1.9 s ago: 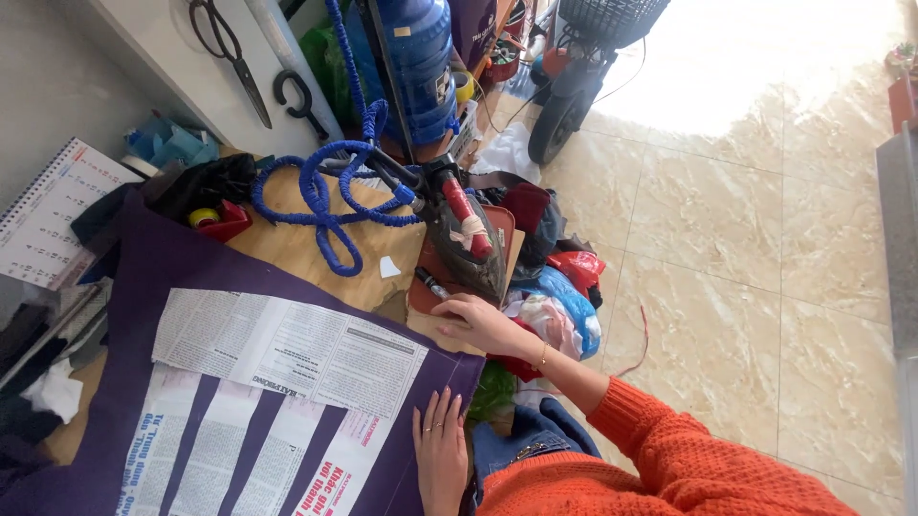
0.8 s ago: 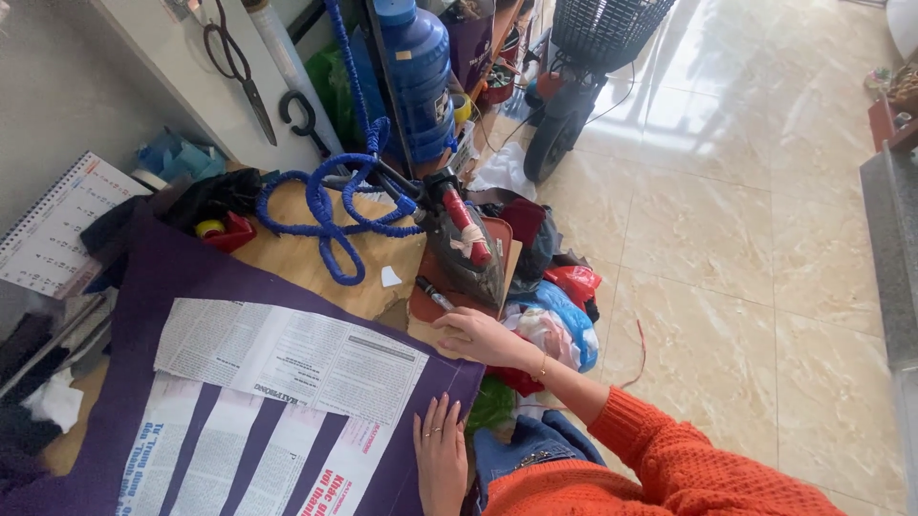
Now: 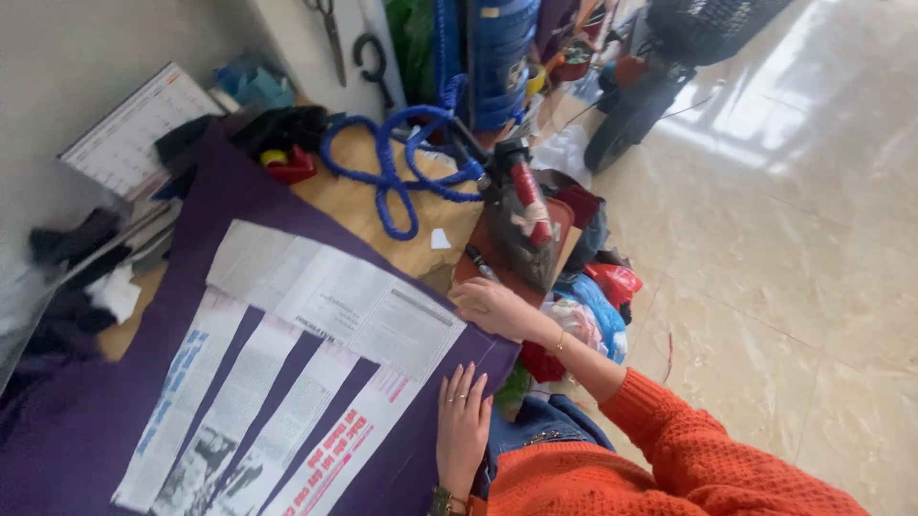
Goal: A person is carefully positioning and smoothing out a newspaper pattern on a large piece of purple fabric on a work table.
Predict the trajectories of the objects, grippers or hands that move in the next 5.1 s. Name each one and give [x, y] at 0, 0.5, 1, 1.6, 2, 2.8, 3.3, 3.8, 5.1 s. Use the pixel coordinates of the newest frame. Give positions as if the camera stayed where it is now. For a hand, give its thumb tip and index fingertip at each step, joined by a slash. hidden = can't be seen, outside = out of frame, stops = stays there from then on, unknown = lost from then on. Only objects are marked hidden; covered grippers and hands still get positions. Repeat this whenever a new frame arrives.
left hand: [489, 399]/[486, 375] [489, 395]/[480, 377] [485, 386]/[483, 378] [480, 381]/[486, 371] [488, 392]/[487, 377] outside outside outside outside
right hand: [456, 312]/[447, 296] [369, 259]/[362, 250] [341, 228]/[342, 215] [350, 218]/[358, 216] [348, 217]/[343, 207] [393, 374]/[382, 343] [400, 381]/[396, 352] [395, 381]/[397, 352] [401, 376]/[403, 349]

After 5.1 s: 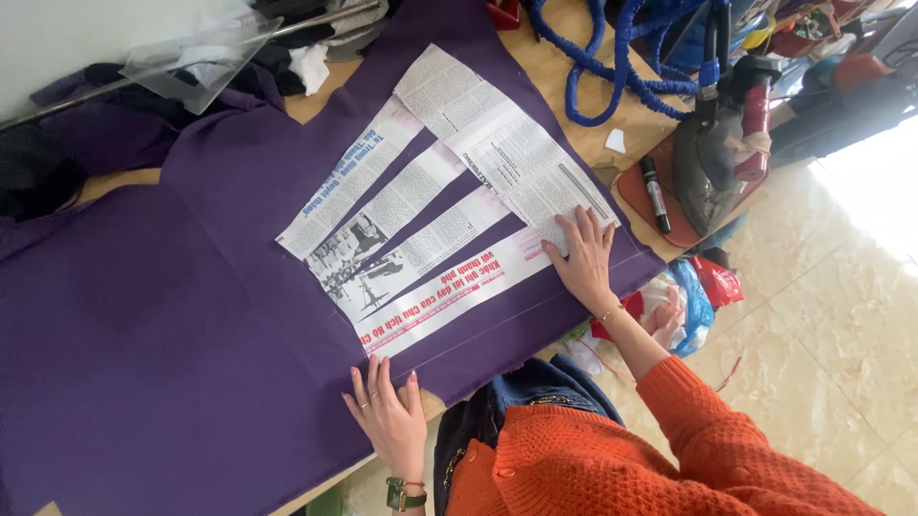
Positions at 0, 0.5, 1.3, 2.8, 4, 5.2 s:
left hand: [413, 376]/[386, 360] [412, 375]/[385, 358] [412, 370]/[371, 356] [431, 350]/[398, 332] [404, 372]/[374, 368] [428, 348]/[401, 333]
right hand: [546, 241]/[557, 219] [555, 243]/[565, 217] [525, 259]/[530, 227] stops

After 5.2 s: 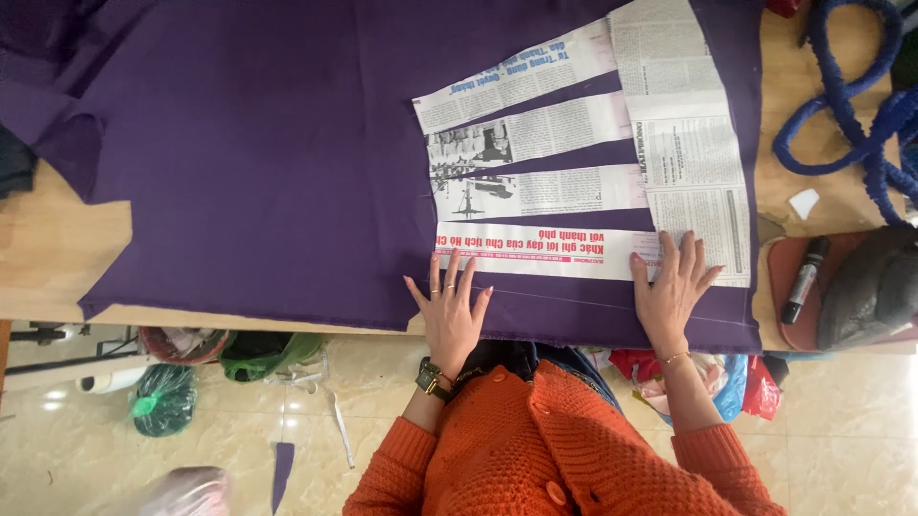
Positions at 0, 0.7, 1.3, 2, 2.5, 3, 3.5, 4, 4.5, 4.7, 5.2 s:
left hand: [491, 287]/[475, 258] [491, 287]/[478, 260] [490, 285]/[474, 260] [472, 287]/[443, 261] [416, 291]/[391, 268] [470, 294]/[455, 262] stops
right hand: [633, 256]/[663, 235] [637, 255]/[668, 234] [641, 256]/[667, 237] [638, 257]/[663, 236] [636, 256]/[664, 234] [637, 258]/[667, 238] [652, 256]/[677, 241] stops

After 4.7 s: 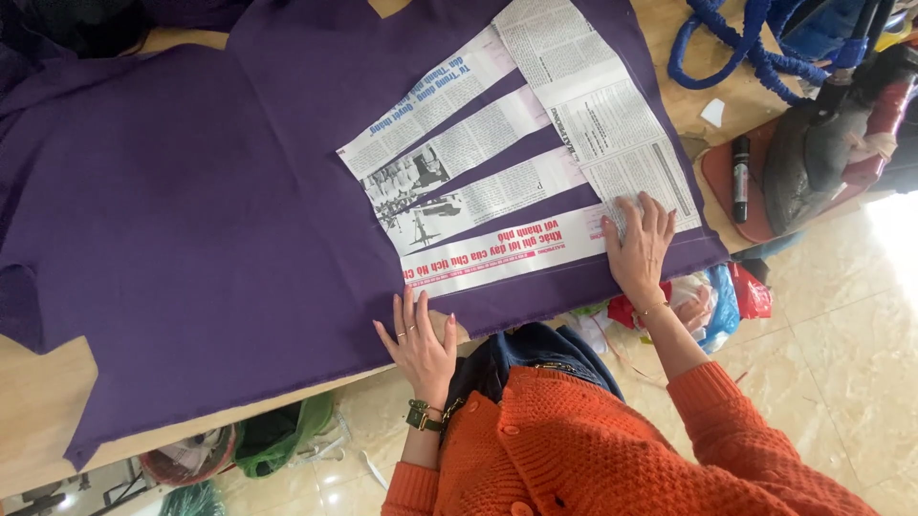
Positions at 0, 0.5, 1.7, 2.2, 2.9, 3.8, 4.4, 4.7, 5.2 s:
left hand: [452, 314]/[425, 293] [452, 315]/[428, 293] [451, 324]/[437, 302] [449, 326]/[440, 305] [449, 327]/[440, 306] [450, 327]/[440, 304] [446, 321]/[433, 301] [408, 305]/[392, 293] [301, 238]/[301, 218]
right hand: [604, 217]/[620, 198] [603, 217]/[620, 198] [607, 215]/[624, 196] [610, 216]/[623, 199] [612, 216]/[624, 199] [611, 215]/[625, 198] [610, 215]/[626, 196] [539, 235]/[542, 206] [384, 211]/[372, 174]

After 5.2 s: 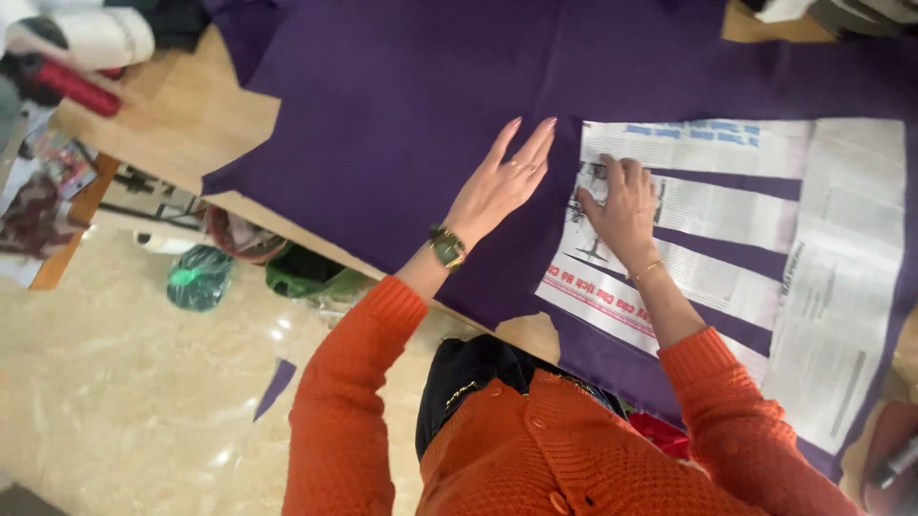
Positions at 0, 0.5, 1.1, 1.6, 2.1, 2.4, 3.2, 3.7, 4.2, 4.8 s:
slashed newspaper sewing pattern: [732, 251] [729, 253] [718, 239] [450, 54] outside [500, 45] [440, 93] [441, 94] [423, 91] [423, 91]
left hand: [520, 168]/[538, 153] [479, 166]/[487, 148] [384, 220]/[386, 205] [337, 186]/[343, 160] [248, 96]/[300, 99] [264, 79]/[309, 98] [265, 108]/[236, 83] [274, 116]/[241, 90] [421, 199]/[417, 149] unknown
right hand: [579, 197]/[603, 161] [601, 175]/[614, 150] [608, 168]/[608, 164] outside outside [641, 84]/[630, 79] [562, 136]/[584, 121] [586, 206]/[618, 186] [632, 324]/[673, 324] [634, 322]/[674, 321]

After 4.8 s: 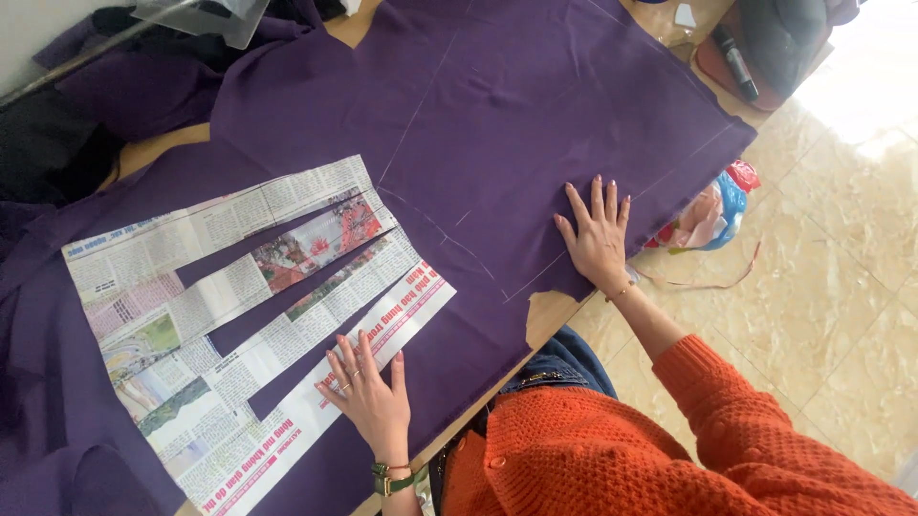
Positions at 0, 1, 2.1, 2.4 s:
right hand: [559, 216]/[570, 184] [697, 144]/[706, 118] [577, 135]/[572, 111] [388, 124]/[375, 115]

